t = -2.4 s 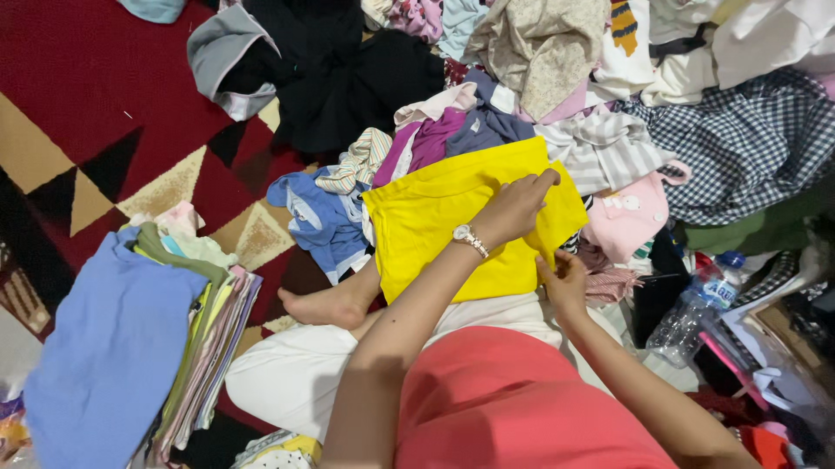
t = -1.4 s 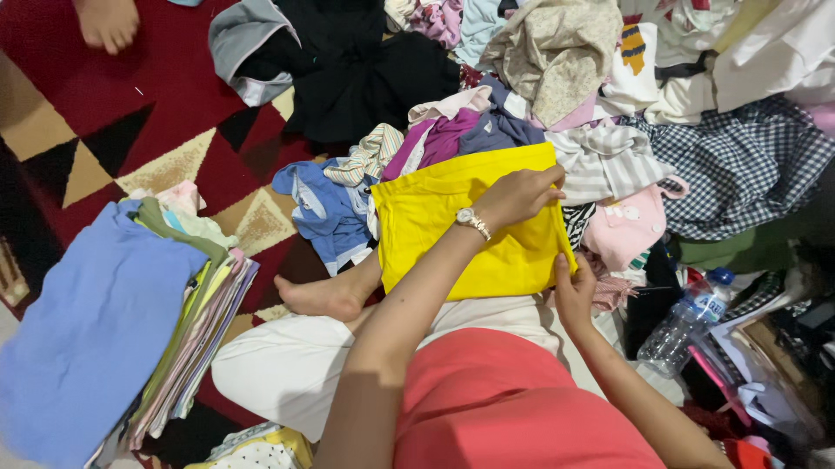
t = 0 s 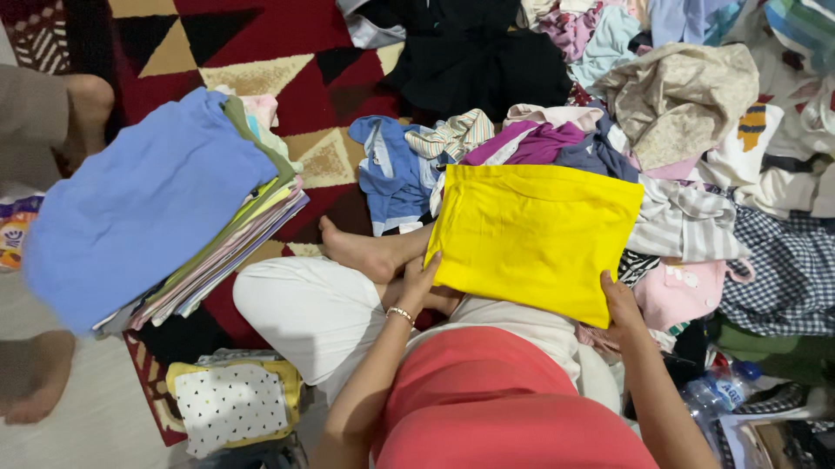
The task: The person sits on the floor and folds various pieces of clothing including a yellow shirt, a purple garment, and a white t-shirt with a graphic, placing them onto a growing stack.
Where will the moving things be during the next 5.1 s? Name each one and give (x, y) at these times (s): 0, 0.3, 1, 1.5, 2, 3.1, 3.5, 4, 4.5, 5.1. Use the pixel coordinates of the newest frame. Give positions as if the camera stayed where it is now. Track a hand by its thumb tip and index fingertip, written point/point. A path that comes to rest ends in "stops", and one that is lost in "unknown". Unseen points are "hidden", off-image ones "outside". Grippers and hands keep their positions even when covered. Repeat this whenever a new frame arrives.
yellow shirt: (532, 241) (528, 243) (107, 160) (162, 205) (149, 203) (137, 206) stops
left hand: (444, 247)/(441, 253) (426, 241)/(434, 236) outside (129, 285)/(132, 286) (108, 293)/(109, 295) (397, 241)/(389, 232) (396, 229)/(389, 230) (404, 240)/(397, 240) (417, 277)/(405, 271) (405, 265)/(399, 267)
right hand: (600, 265)/(585, 279) (619, 259)/(609, 266) (224, 46)/(236, 22) (243, 161)/(247, 144) (243, 167)/(243, 151) (412, 258)/(414, 228) (401, 227)/(423, 218) (403, 239)/(426, 231) (422, 255)/(432, 249) (465, 196)/(460, 185)

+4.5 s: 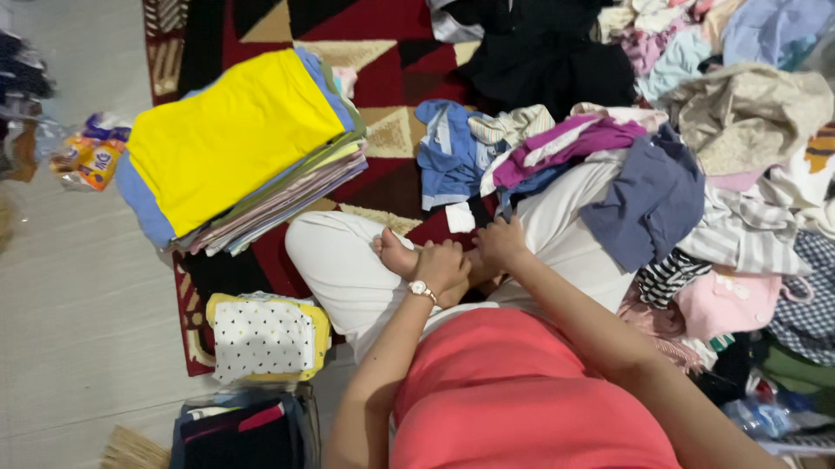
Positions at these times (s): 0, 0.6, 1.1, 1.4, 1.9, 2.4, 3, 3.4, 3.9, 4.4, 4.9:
purple garment with white lace: (568, 146) (568, 146) (546, 147) (566, 89) (542, 111) (467, 59) (506, 108) (535, 219) (705, 219) (698, 323) (558, 198)
left hand: (468, 258)/(456, 252) (461, 243)/(453, 244) (457, 232)/(454, 234) (457, 193)/(450, 176) (470, 149)/(470, 142) (306, 60)/(313, 40) (339, 119)/(344, 103) (401, 266)/(403, 278) (510, 325)/(497, 351) (569, 246)/(547, 267) (495, 145)/(497, 150)
right hand: (475, 240)/(484, 237) (531, 184)/(528, 172) (564, 136)/(565, 126) (581, 88)/(584, 82) (586, 92)/(594, 86) (649, 13)/(650, 10) (662, 81)/(658, 92) (716, 252)/(655, 239) unknown

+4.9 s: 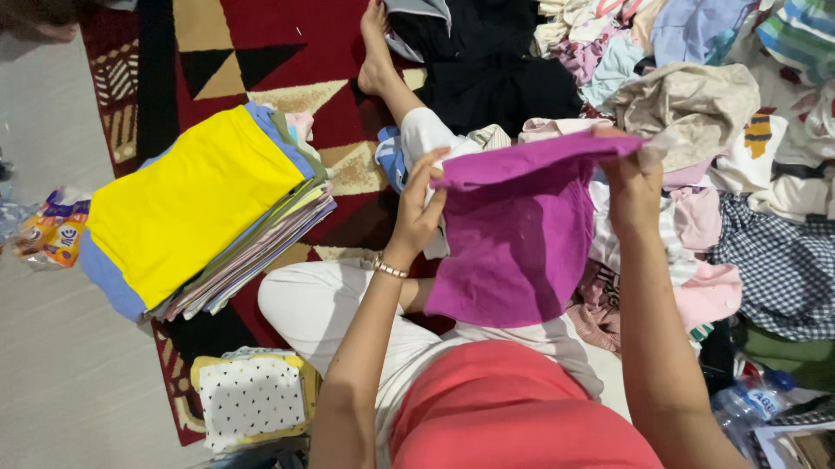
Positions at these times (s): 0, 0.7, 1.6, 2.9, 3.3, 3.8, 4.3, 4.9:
purple garment with white lace: (515, 228) (511, 246) (502, 217) (52, 162) (169, 186) (185, 195) (198, 201) (190, 194)
left hand: (447, 186)/(451, 188) (453, 190)/(443, 197) (394, 194)/(401, 189) outside (120, 283)/(126, 287) (129, 287)/(136, 291) (176, 294)/(157, 304) (216, 219)/(179, 198)
right hand: (619, 148)/(601, 138) (574, 184)/(591, 185) (691, 142)/(687, 152) unknown

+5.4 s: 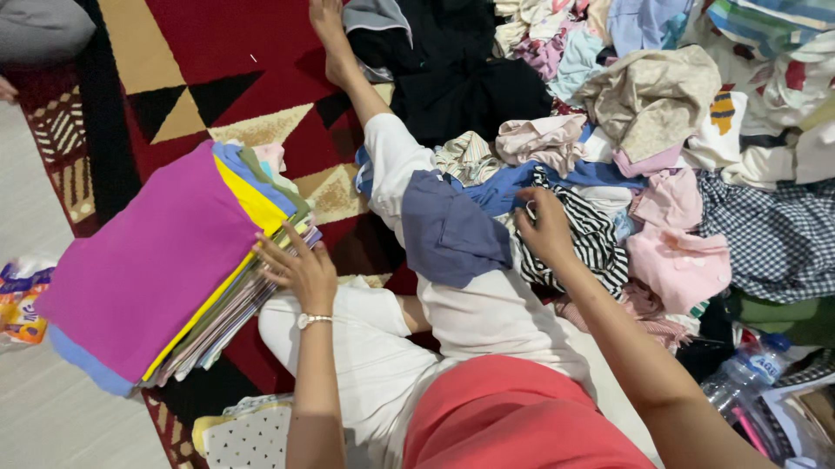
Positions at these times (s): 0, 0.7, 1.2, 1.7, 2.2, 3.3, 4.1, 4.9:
white t-shirt with orange cat graphic: (718, 125) (718, 125) (721, 118) (704, 129) (556, 171) (501, 247) (494, 262) (461, 250)
left hand: (319, 241)/(286, 223) (511, 213)/(499, 178) (517, 220)/(508, 209) (515, 223)/(508, 212) (525, 229)/(515, 195) (408, 286)/(401, 274) (411, 216)/(394, 184) (451, 288)/(422, 285)
right hand: (517, 210)/(519, 193) (635, 184)/(643, 173) (693, 156)/(720, 143) (663, 155)/(667, 157) (536, 212)/(535, 208) (579, 204)/(600, 171) (602, 136)/(615, 105) (499, 225)/(509, 235)

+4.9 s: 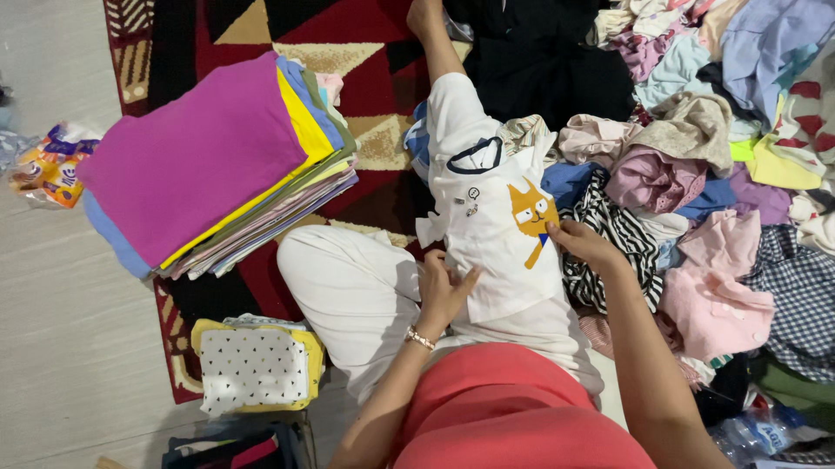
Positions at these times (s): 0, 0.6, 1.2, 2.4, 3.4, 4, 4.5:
white t-shirt with orange cat graphic: (498, 232) (521, 275) (507, 265) (496, 264) (496, 269) (514, 264) (507, 268)
left hand: (475, 268)/(446, 257) (479, 341)/(482, 322) (436, 247)/(437, 225) (431, 235)/(432, 237) (412, 236)/(386, 209) (528, 269)/(525, 234) (466, 325)/(471, 330)
right hand: (543, 219)/(547, 233) (606, 337)/(600, 323) (540, 186)/(547, 168) (492, 274)/(498, 241) (495, 271)/(502, 242) (553, 270)/(573, 245) (578, 337)/(565, 312)

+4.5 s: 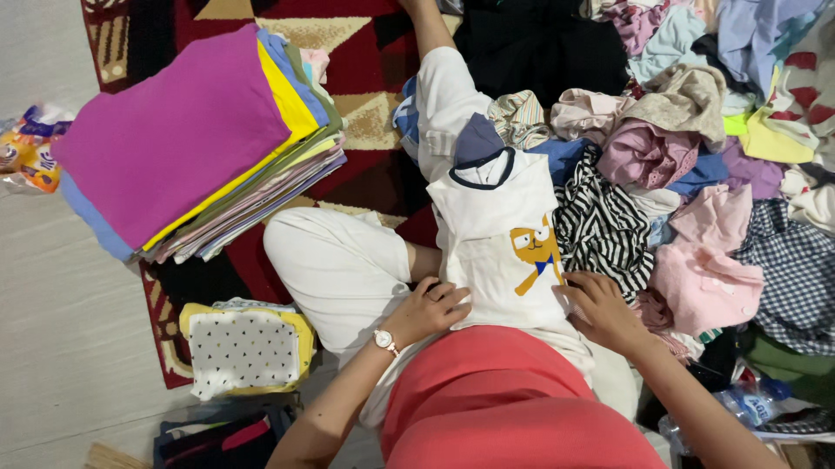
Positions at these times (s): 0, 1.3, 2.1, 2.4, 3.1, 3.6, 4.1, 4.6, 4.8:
white t-shirt with orange cat graphic: (498, 245) (495, 198) (499, 209) (458, 192) (167, 152) (172, 158) (156, 157) (161, 156) (172, 149)
left hand: (457, 303)/(461, 307) (438, 230)/(440, 236) (454, 242)/(449, 245) (401, 220)/(394, 222) (141, 195)/(149, 195) (157, 204)/(150, 208) (173, 171)/(145, 152) stops
right hand: (571, 313)/(557, 288) (545, 183)/(557, 198) (555, 187)/(576, 194) (514, 158)/(518, 150) (219, 126)/(222, 104) (239, 141)/(237, 115) (192, 174)/(181, 145) (228, 176)/(213, 143) (279, 184)/(254, 152)

